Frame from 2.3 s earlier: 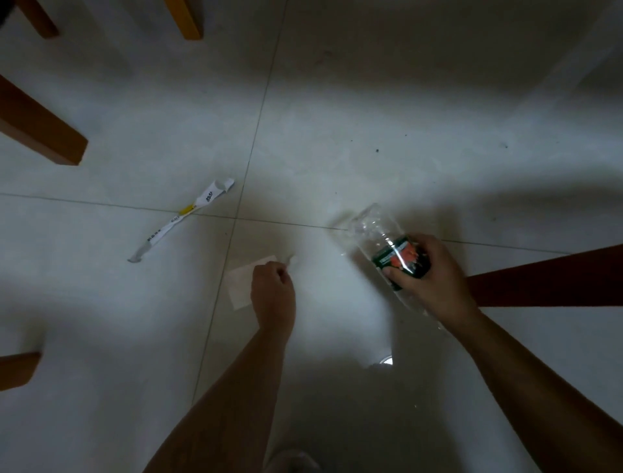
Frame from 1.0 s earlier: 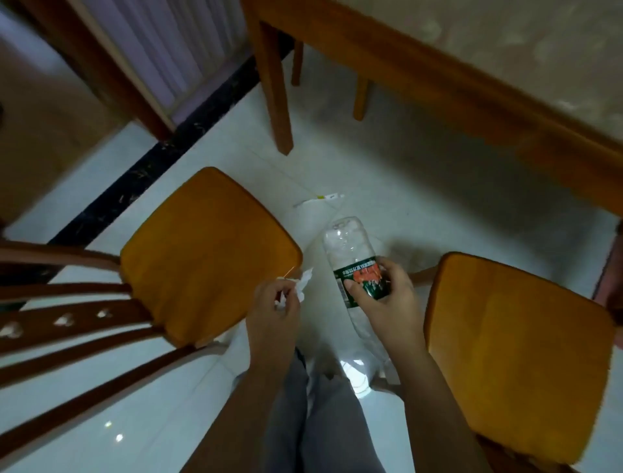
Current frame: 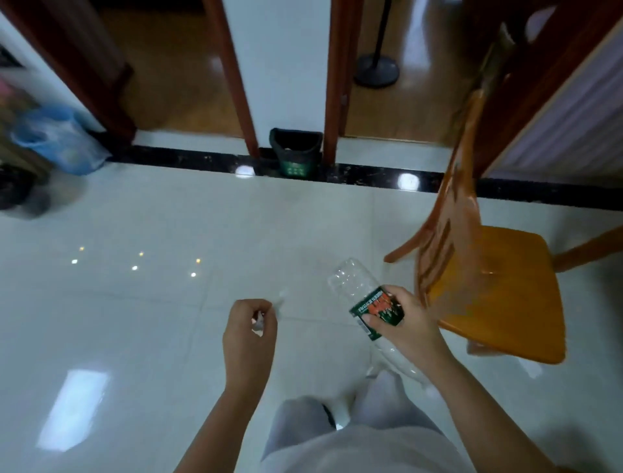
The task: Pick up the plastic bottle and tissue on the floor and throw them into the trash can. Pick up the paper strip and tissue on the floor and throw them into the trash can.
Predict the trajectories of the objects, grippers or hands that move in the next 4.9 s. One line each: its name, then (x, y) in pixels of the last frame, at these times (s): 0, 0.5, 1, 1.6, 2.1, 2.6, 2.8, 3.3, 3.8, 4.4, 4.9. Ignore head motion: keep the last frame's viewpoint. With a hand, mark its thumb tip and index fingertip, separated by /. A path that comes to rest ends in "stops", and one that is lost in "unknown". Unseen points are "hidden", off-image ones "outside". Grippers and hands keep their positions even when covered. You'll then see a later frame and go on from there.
clear plastic bottle with green label: (378, 317) (335, 193) (311, 126) (293, 124) (293, 133) (308, 138) stops
small crumpled white tissue: (265, 316) (263, 215) (252, 134) (249, 120) (264, 146) (279, 149) (292, 145) (293, 151) stops
left hand: (270, 311)/(274, 311) (257, 182)/(260, 173) (239, 87)/(241, 74) (238, 81)/(238, 76) (257, 114)/(257, 111) (274, 120)/(274, 118) (284, 120)/(284, 119) (283, 112)/(281, 114) (273, 68)/(275, 72) (306, 64)/(313, 73) (413, 49)/(420, 61)
right hand: (364, 315)/(376, 288) (317, 172)/(325, 156) (291, 96)/(297, 87) (277, 103)/(285, 97) (284, 121)/(286, 112) (295, 123)/(299, 120) (300, 123)/(304, 120) (298, 116)/(303, 113) (296, 86)/(304, 92) (328, 114)/(343, 108) (422, 110)/(444, 102)

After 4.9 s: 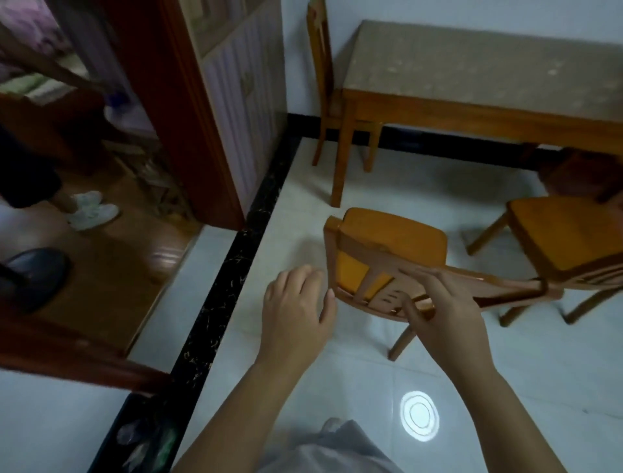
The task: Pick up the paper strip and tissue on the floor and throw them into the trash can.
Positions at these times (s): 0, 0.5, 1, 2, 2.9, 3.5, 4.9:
long printed paper strip: hidden hidden (392, 218) (392, 218) (392, 218) (392, 218) (380, 226)
folded white tissue with pink marks: hidden hidden hidden (411, 242) (411, 242) (411, 242) (423, 219)
left hand: (328, 289)/(322, 279) (437, 213)/(431, 208) (611, 246)/(591, 243) (547, 149)/(530, 152) (434, 202)/(426, 204) (401, 228)/(396, 229) (388, 230)/(384, 225)
right hand: (403, 301)/(409, 276) (481, 259)/(497, 242) outside (592, 145)/(580, 152) (444, 205)/(441, 202) (411, 237)/(407, 234) (430, 222)/(431, 222)

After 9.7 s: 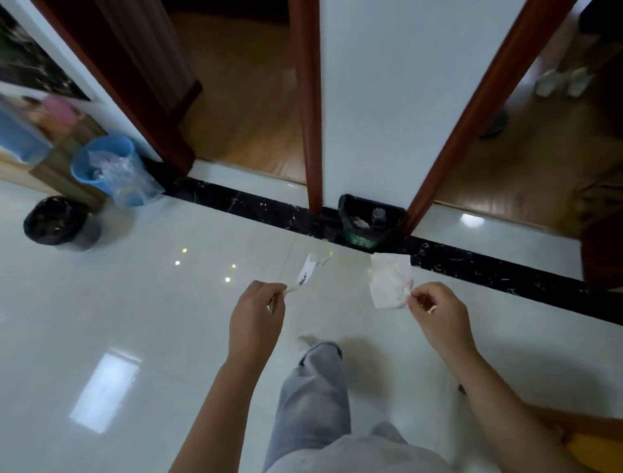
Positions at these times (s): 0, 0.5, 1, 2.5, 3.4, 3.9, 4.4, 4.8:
long printed paper strip: (307, 271) (338, 170) (355, 153) (389, 218) (372, 221) stops
folded white tissue with pink marks: (390, 281) (383, 201) (381, 198) (364, 216) stops
left hand: (278, 297)/(284, 291) (313, 180)/(317, 176) (336, 154)/(339, 157) (377, 214)/(378, 216) (358, 176)/(360, 176) (349, 154)/(353, 155) (348, 155)/(358, 162) (368, 188)/(381, 198)
right hand: (409, 298)/(413, 301) (389, 193)/(392, 193) (385, 187)/(385, 188) (389, 226)/(395, 222) (378, 203)/(383, 207) (368, 208)/(382, 206) (360, 233)/(379, 238) (336, 307)/(357, 318)

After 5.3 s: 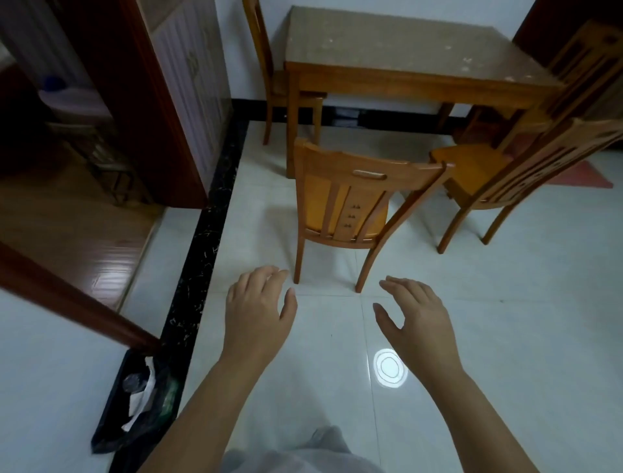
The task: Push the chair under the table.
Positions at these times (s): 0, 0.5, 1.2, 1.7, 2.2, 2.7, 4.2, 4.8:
wooden dining chair: (276, 86) (276, 86) (276, 86) (276, 86) (276, 86) (276, 86) (267, 70) (271, 62)
left hand: (289, 289)/(284, 278) (228, 208)/(225, 205) (186, 103)/(186, 110) (207, 43)/(206, 48) (214, 7)/(214, 12) outside outside outside
right hand: (376, 309)/(381, 285) (295, 208)/(298, 199) (225, 102)/(229, 95) (246, 51)/(249, 45) (241, 16)/(244, 11) outside outside outside

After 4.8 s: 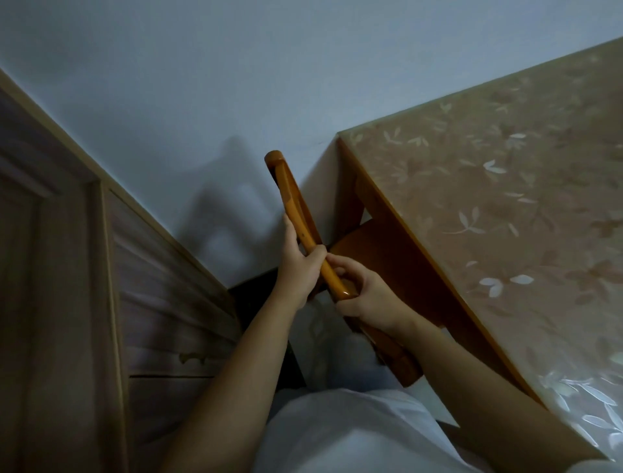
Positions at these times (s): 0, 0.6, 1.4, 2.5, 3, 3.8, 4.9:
wooden dining chair: (329, 268) (360, 244) (351, 227) (360, 219) (368, 230) (368, 230) hidden
left hand: (322, 243)/(284, 209) (373, 218)/(338, 186) (360, 185)/(330, 157) (367, 184)/(335, 153) (373, 204)/(360, 183) outside unknown
right hand: (331, 306)/(323, 253) (388, 272)/(373, 225) (366, 238)/(364, 196) (375, 239)/(368, 198) (442, 234)/(441, 217) outside unknown

